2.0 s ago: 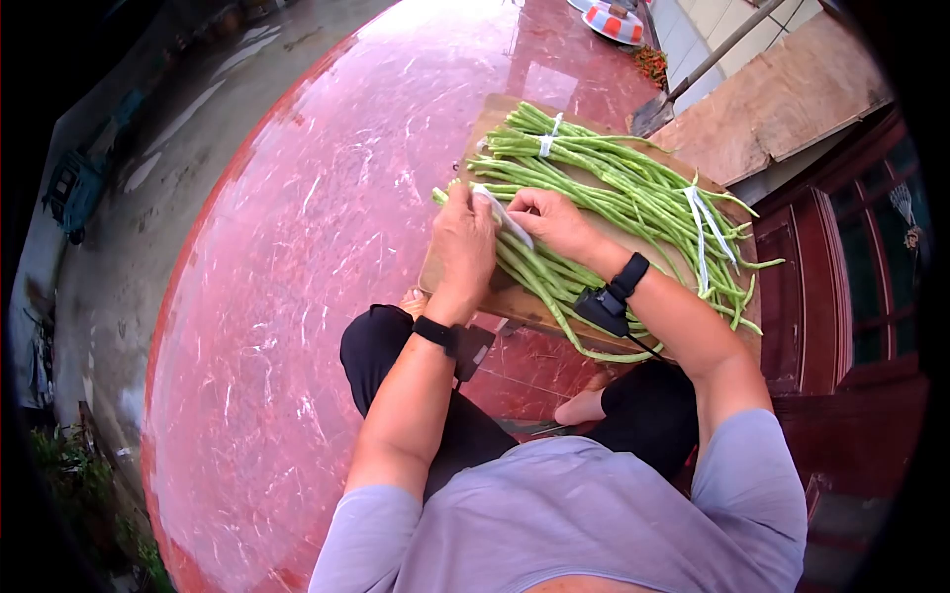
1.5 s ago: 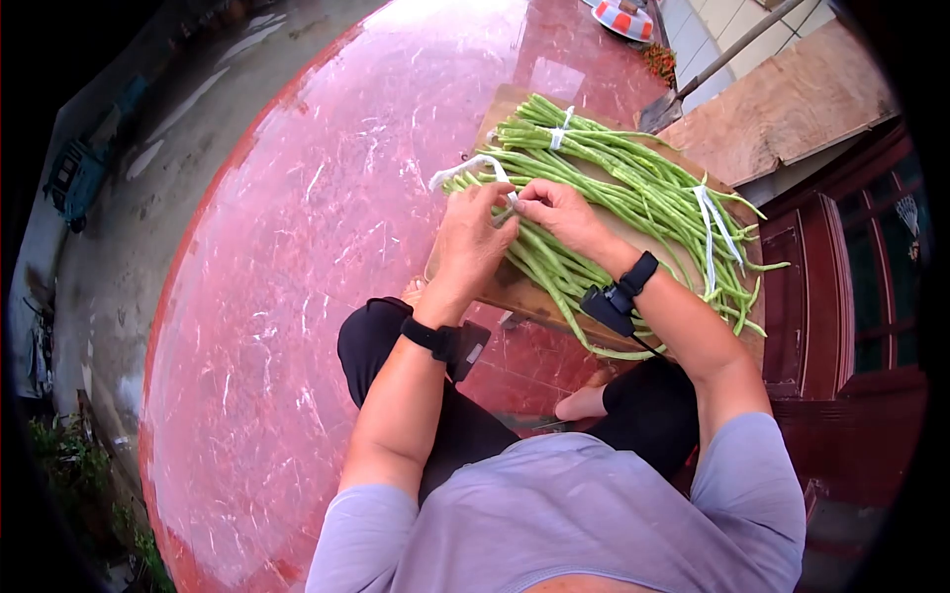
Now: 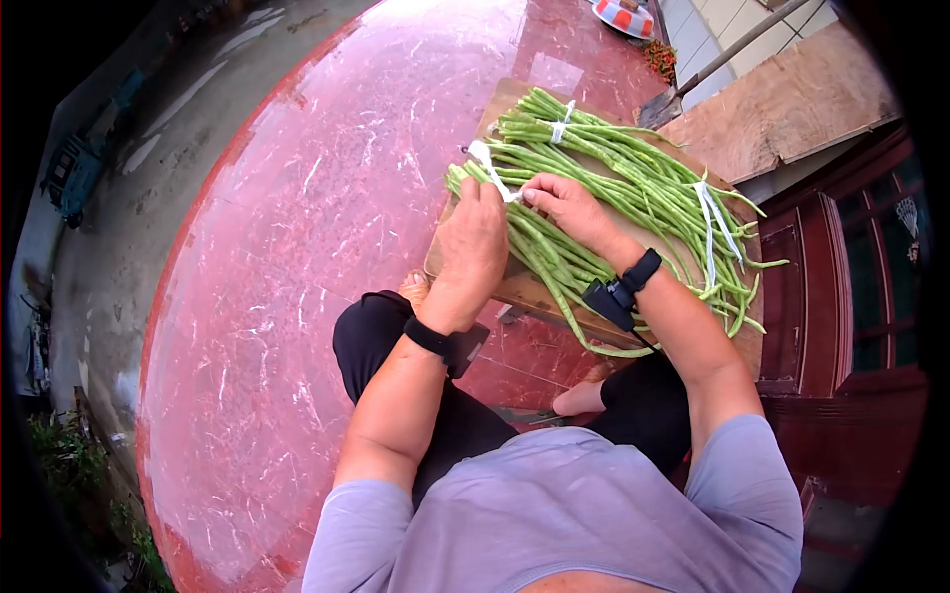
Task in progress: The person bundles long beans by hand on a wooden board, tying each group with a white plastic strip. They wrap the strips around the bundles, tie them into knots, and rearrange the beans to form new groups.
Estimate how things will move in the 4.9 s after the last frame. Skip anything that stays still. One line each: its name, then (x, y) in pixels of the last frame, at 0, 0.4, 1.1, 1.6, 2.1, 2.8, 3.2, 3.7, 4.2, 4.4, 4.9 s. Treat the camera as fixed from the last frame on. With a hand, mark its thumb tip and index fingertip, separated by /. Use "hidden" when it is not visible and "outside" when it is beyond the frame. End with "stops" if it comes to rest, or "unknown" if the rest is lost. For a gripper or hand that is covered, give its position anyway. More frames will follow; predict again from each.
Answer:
bundle of long green beans: (546, 249) (544, 244) (552, 254) (580, 228) (606, 233) (589, 251) (604, 244) (571, 246) (552, 257) stops
white plastic strip: (497, 181) (510, 194) (509, 204) (527, 187) (566, 181) (539, 259) (532, 251) (491, 244) (493, 267) (496, 270) (503, 271)
loose bunch of long green beans: (623, 196) (623, 196) (623, 196) (623, 196) (623, 196) (623, 196) (623, 196) (623, 196) (606, 186) (589, 180) (577, 228)
white plastic strip: (711, 219) (711, 219) (711, 219) (711, 219) (711, 219) (711, 219) (711, 219) (730, 257) stops
left hand: (503, 207)/(493, 203) (496, 228)/(484, 227) (476, 220)/(474, 217) (549, 211)/(525, 170) (555, 194)/(531, 131) (532, 179)/(543, 191) (519, 169)/(532, 181) (476, 168)/(485, 176) (487, 190)/(487, 197) (490, 190)/(488, 198) (504, 189)/(517, 194)
right hand: (526, 195)/(523, 201) (526, 181)/(529, 184) (542, 278)/(551, 222) (595, 230)/(571, 206) (624, 228)/(585, 217) (614, 318)/(608, 255) (659, 316)/(652, 267) (722, 311)/(720, 275) (604, 198)/(605, 170) (583, 197)/(589, 169) (568, 237)/(572, 210)

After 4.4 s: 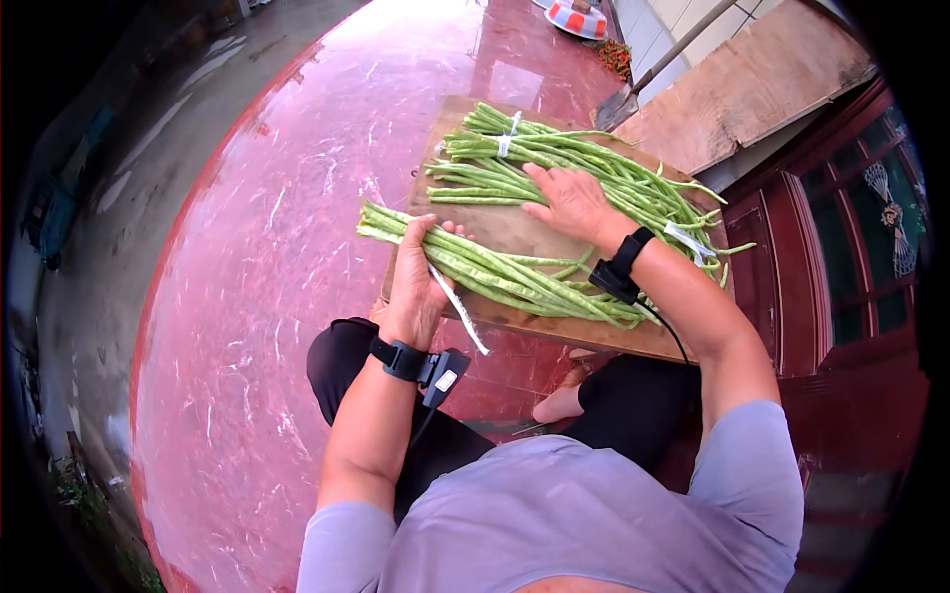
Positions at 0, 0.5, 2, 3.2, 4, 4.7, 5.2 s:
bundle of long green beans: (490, 274) (494, 274) (510, 278) (578, 209) (584, 216) (586, 198) (594, 202)
white plastic strip: (448, 291) (456, 290) (456, 276) (494, 174) (491, 181) (483, 168) (501, 174)
loose bunch of long green beans: (537, 190) (529, 239) (561, 280) (493, 273) stops
white plastic strip: (687, 242) (687, 242) (687, 242) (687, 242) (687, 242) (687, 242) (691, 289)
left hand: (434, 214)/(435, 220) (447, 211)/(462, 214) (466, 212)/(486, 197) (482, 125)/(494, 128) (603, 208)/(608, 211) (587, 181)/(601, 181) (626, 235)/(619, 222)
right hand: (531, 209)/(536, 179) (519, 251)/(521, 223) (556, 253)/(551, 264) (632, 290)/(621, 230) (639, 287)/(644, 232) (726, 285)/(745, 242) (699, 313)/(708, 303)

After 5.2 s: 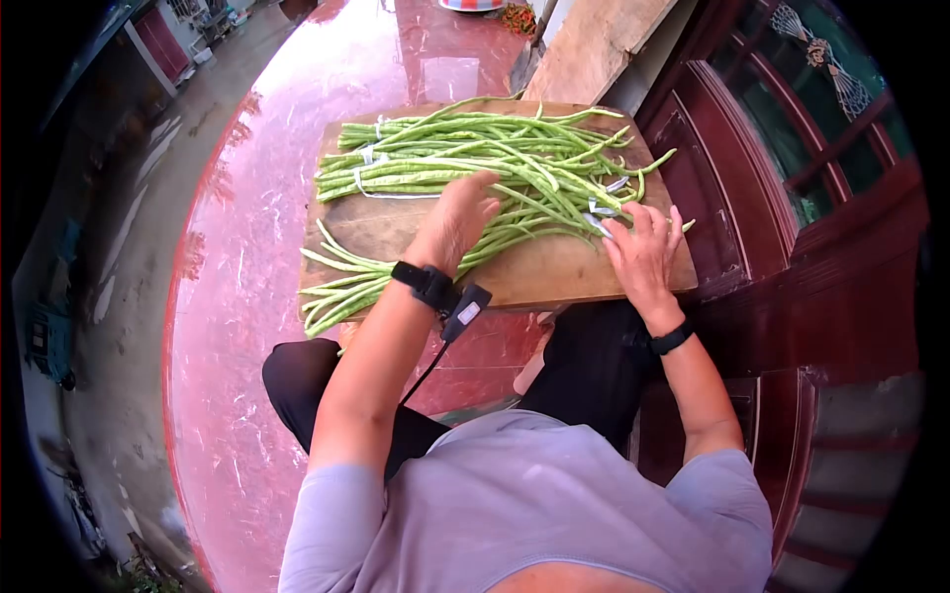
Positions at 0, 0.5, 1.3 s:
white plastic strip: (601, 218) (673, 187) (693, 134)
left hand: (495, 189)/(493, 179) (432, 318)/(441, 320) (351, 314)/(361, 322)
right hand: (610, 240)/(613, 226) (701, 179)/(694, 176) (721, 73)/(720, 69)

